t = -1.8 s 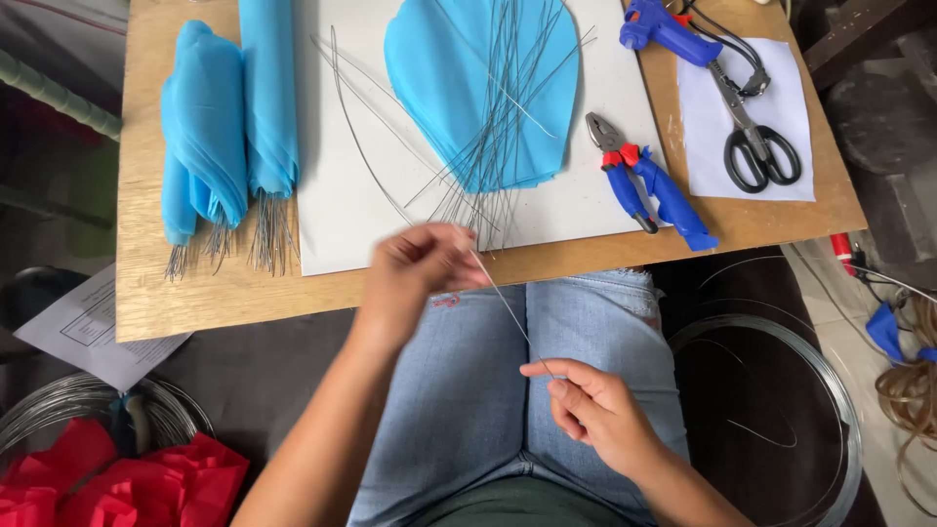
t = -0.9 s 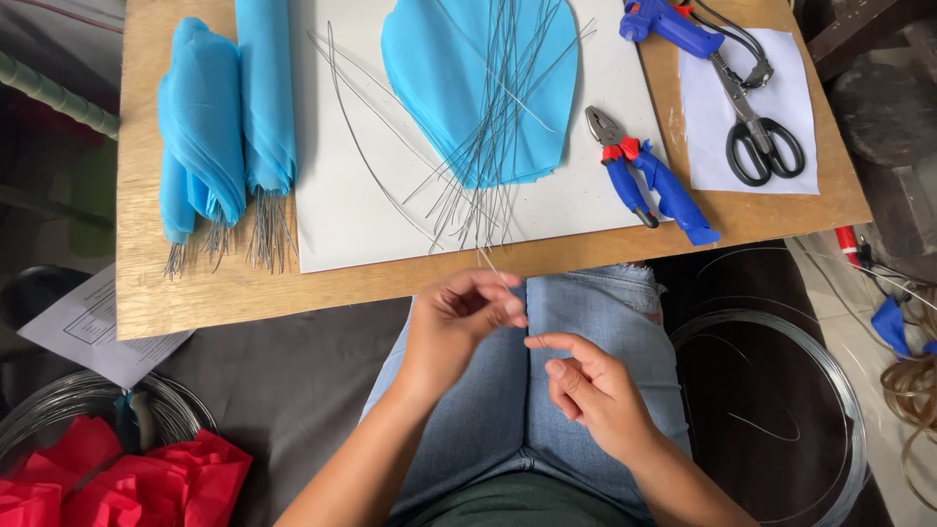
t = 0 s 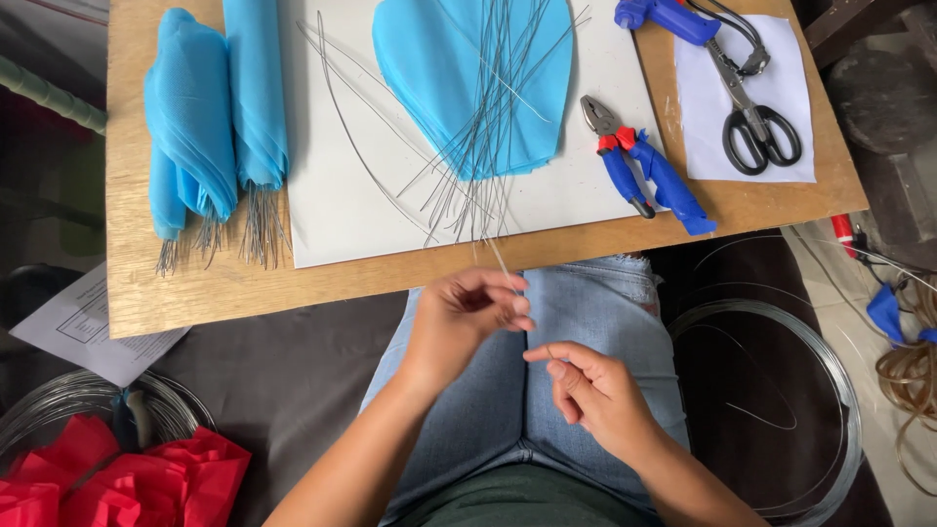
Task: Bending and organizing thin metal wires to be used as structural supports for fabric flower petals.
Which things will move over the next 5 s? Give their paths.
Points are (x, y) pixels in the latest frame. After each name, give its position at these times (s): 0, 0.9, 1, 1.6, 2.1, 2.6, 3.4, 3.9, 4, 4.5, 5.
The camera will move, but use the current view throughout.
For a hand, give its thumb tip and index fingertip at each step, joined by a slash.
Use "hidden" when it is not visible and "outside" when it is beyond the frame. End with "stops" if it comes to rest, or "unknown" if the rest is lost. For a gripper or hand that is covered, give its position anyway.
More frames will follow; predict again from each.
long thin silver wire: (515, 290) (472, 272) (470, 274) (487, 272) (544, 270) (530, 260) (558, 263) (673, 192) (668, 202) (693, 216) (725, 239)
left hand: (521, 302)/(522, 289) (464, 256)/(459, 242) (461, 257)/(459, 237) (471, 252)/(463, 207) (555, 282)/(548, 232) (536, 266)/(532, 217) (529, 271)/(534, 241) (364, 68)/(378, 52) (382, 80)/(404, 74) (385, 101)/(391, 110) (344, 128)/(338, 139)
right hand: (553, 363)/(525, 358) (571, 376)/(544, 366) (572, 377)/(543, 366) (589, 379)/(559, 362) (577, 330)/(550, 317) (596, 355)/(567, 341) (579, 323)/(556, 313) (687, 290)/(668, 272) (679, 297)/(660, 279) (701, 308)/(684, 290) (727, 340)/(709, 320)

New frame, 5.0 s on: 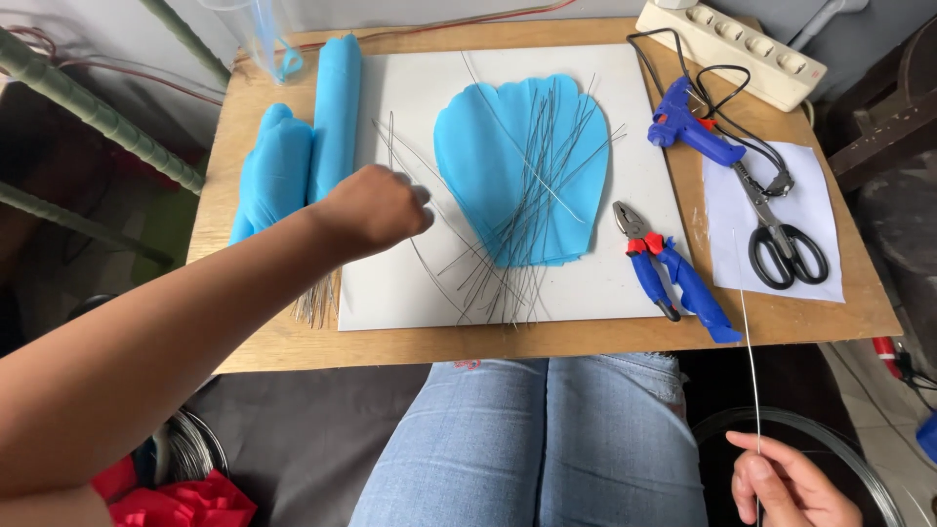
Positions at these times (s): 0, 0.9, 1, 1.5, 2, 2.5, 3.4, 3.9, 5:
long thin silver wire: (750, 351) (699, 348) (701, 346) (720, 352) (645, 311) (556, 379) (530, 374) (525, 380) (545, 346)
short thin silver wire: (451, 231) (455, 236) (456, 233) (416, 59) (577, 357) (553, 388) (521, 374) (520, 383) (545, 360)
left hand: (398, 209)/(392, 219) (441, 220)/(440, 221) (442, 222)/(437, 231) (387, 16)/(394, 23) (553, 304)/(555, 296) (548, 360)/(553, 356) (508, 346)/(517, 322) (509, 357)/(520, 341) (544, 347)/(553, 332)
right hand: (753, 458)/(733, 432) (709, 449)/(692, 428) (713, 449)/(695, 427) (728, 453)/(709, 431) (661, 380)/(639, 371) (584, 449)/(571, 435) (570, 476)/(556, 474) (563, 495)/(557, 502) (561, 319)/(534, 321)

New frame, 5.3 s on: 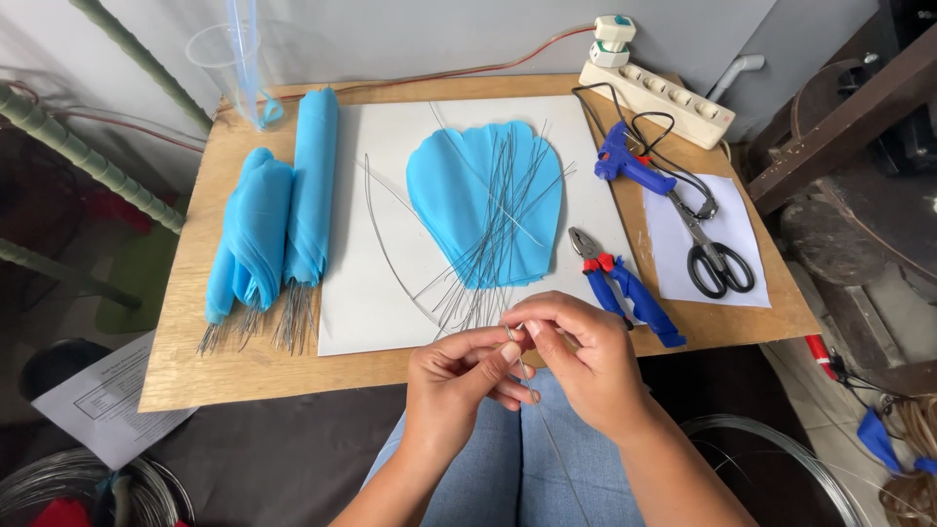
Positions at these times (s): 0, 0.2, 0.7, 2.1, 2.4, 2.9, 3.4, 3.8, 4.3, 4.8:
long thin silver wire: (521, 351) (523, 353) (513, 369) (550, 389) (541, 383) (525, 400) (534, 392) (554, 372) (537, 370) (518, 376)
short thin silver wire: (521, 351) (523, 353) (513, 369) (550, 389) (541, 383) (525, 400) (534, 392) (553, 357) (525, 340) (486, 337)
left hand: (515, 349)/(523, 336) (518, 351)/(525, 338) (498, 338)/(503, 326) (553, 421)/(559, 417) (551, 412)/(554, 425) (517, 377)/(523, 378) (539, 380)/(534, 358) (561, 436)/(565, 443) (561, 423)/(561, 433) (520, 381)/(525, 378)
right hand: (532, 318)/(505, 321) (532, 321)/(511, 328) (538, 363)/(541, 369) (542, 358)/(550, 359) (530, 353)/(539, 356) (538, 428)/(544, 423) (537, 421)/(537, 412) (546, 386)/(555, 390) (539, 379)/(542, 380) (571, 455)/(575, 442)

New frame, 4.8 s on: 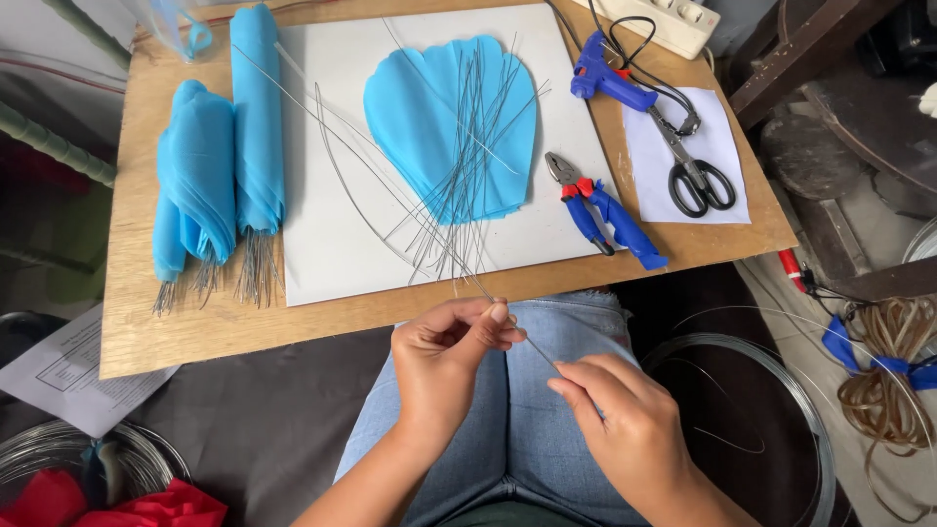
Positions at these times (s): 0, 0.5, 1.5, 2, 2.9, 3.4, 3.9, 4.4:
blue and red pliers: (589, 201) (589, 201) (589, 201) (589, 201) (775, 251) (617, 395) (625, 402) (649, 422)
long thin silver wire: (498, 307) (497, 314) (553, 330) (552, 340) (562, 342) (589, 364) (619, 387) (640, 404)
short thin silver wire: (461, 271) (450, 275) (509, 347) (505, 356) (483, 407) (541, 371) (571, 387) (584, 397)
left hand: (500, 312)/(504, 309) (489, 310)/(494, 310) (540, 336)/(550, 342) (536, 344)/(551, 339) (528, 368)/(547, 357) (547, 372)/(569, 364) (566, 389)/(594, 377) (582, 397)/(610, 391)
right hand: (555, 380)/(558, 368) (550, 365)/(548, 365) (573, 321)/(565, 320) (573, 318)/(565, 329) (816, 255)/(742, 244) (628, 406)/(597, 420) (637, 418)/(625, 440) (658, 437)/(648, 447)

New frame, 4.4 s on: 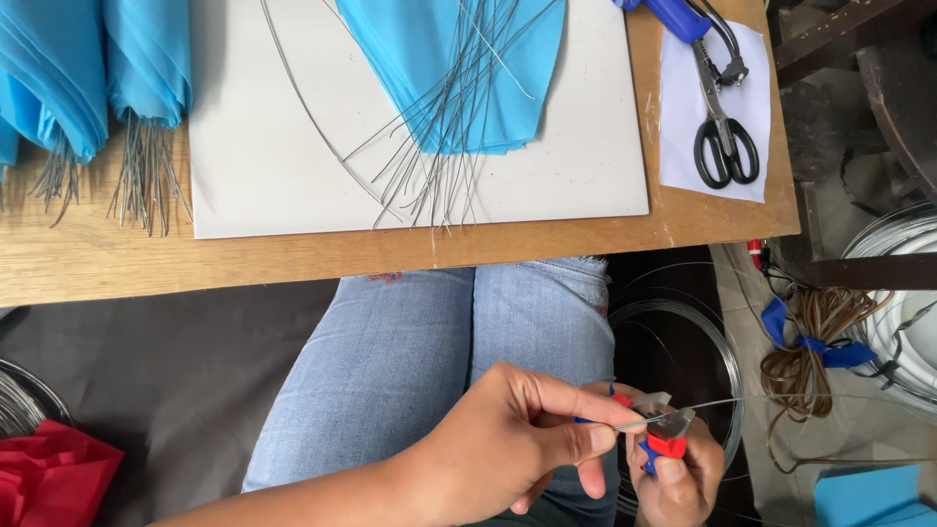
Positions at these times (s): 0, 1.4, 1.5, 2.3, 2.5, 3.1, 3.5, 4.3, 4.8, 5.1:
blue and red pliers: (656, 436) (607, 397) (609, 415) (646, 378) (660, 377) (573, 359) (509, 356) (637, 128) (653, 135) (653, 135)
long thin silver wire: (651, 419) (596, 370) (606, 388) (634, 349) (642, 339) (674, 321) (655, 317) (589, 206) (554, 194) (500, 256)
short thin silver wire: (615, 429) (574, 396) (587, 418) (641, 421) (656, 398) (487, 43) hidden hidden hidden hidden
left hand: (613, 431)/(648, 426) (579, 402)/(601, 398) (587, 416)/(612, 419) (637, 432)/(688, 421) (662, 404)/(688, 396) (496, 174)/(546, 208) (594, 365)/(567, 315) (439, 160)/(451, 159) (503, 160)/(488, 114) (498, 225)/(415, 83)
right hand: (666, 457)/(644, 456) (558, 392)/(566, 379) (557, 436)/(581, 434) (586, 380)/(605, 345) (595, 361)/(587, 369) (522, 350)/(533, 351) (476, 352)/(481, 332) (588, 134)/(645, 109) (715, 399)/(705, 289) (540, 373)/(500, 345)

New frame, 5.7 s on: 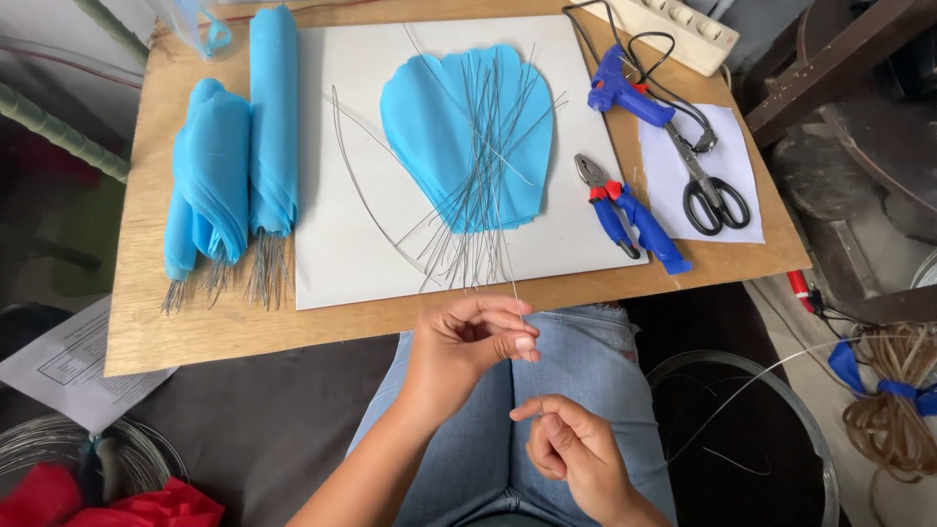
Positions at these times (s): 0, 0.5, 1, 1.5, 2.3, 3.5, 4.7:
long thin silver wire: (523, 337) (538, 364) (525, 355) (533, 366) (518, 348) (516, 323) (526, 347)
left hand: (530, 338)/(529, 313) (545, 365)/(543, 331) (530, 355)/(529, 339) (540, 364)/(537, 351) (518, 329)/(517, 313) (506, 258)/(510, 257) (544, 359)/(525, 341)
right hand: (546, 419)/(512, 418) (546, 415)/(512, 407) (547, 416)/(518, 413) (551, 417)/(525, 398) (548, 433)/(522, 416) stops

